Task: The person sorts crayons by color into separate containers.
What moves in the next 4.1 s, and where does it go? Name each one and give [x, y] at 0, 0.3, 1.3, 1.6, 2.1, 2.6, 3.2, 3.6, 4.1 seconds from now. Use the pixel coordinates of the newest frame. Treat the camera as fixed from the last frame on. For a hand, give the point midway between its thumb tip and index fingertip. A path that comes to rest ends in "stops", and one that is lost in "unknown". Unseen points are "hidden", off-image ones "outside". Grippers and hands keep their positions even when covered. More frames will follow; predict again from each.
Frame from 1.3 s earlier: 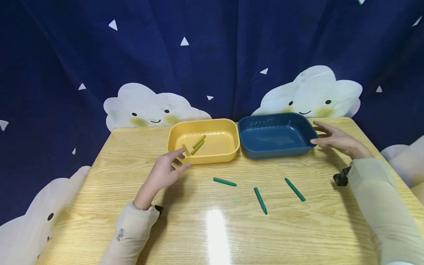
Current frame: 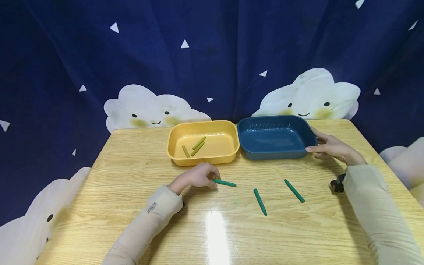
green crayon: [225, 183] [225, 182] [237, 165] [241, 151] [246, 125] [251, 113] [264, 105] [273, 107] [280, 110]
left hand: [220, 183] [218, 185] [227, 162] [232, 147] [238, 121] [244, 106] [255, 101] [265, 103] [274, 102]

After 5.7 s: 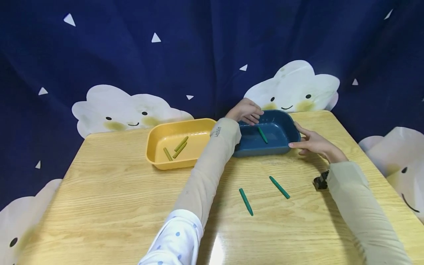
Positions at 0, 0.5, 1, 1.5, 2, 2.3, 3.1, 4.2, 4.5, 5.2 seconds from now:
green crayon: [246, 202] [246, 202] [246, 202] [246, 202] [246, 202] [245, 202] [246, 202] [260, 181] [264, 169] [270, 140]
left hand: [264, 112] [268, 112] [264, 127] [258, 151] [250, 186] [247, 196] [242, 197] [253, 176] [256, 165] [261, 136]

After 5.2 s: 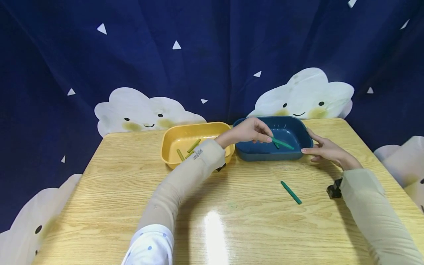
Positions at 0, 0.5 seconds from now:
green crayon: [283, 144] [286, 127]
left hand: [274, 139] [279, 122]

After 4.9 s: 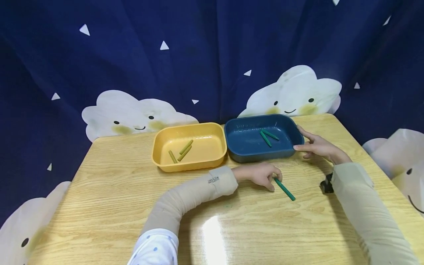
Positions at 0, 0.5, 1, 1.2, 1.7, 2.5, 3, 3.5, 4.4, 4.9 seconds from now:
green crayon: [284, 188] [285, 192] [288, 192] [287, 192] [285, 192] [290, 160] [282, 133] [284, 116] [277, 119] [270, 140]
left hand: [279, 186] [276, 187] [281, 186] [281, 184] [281, 182] [285, 151] [276, 124] [277, 110] [272, 114] [267, 131]

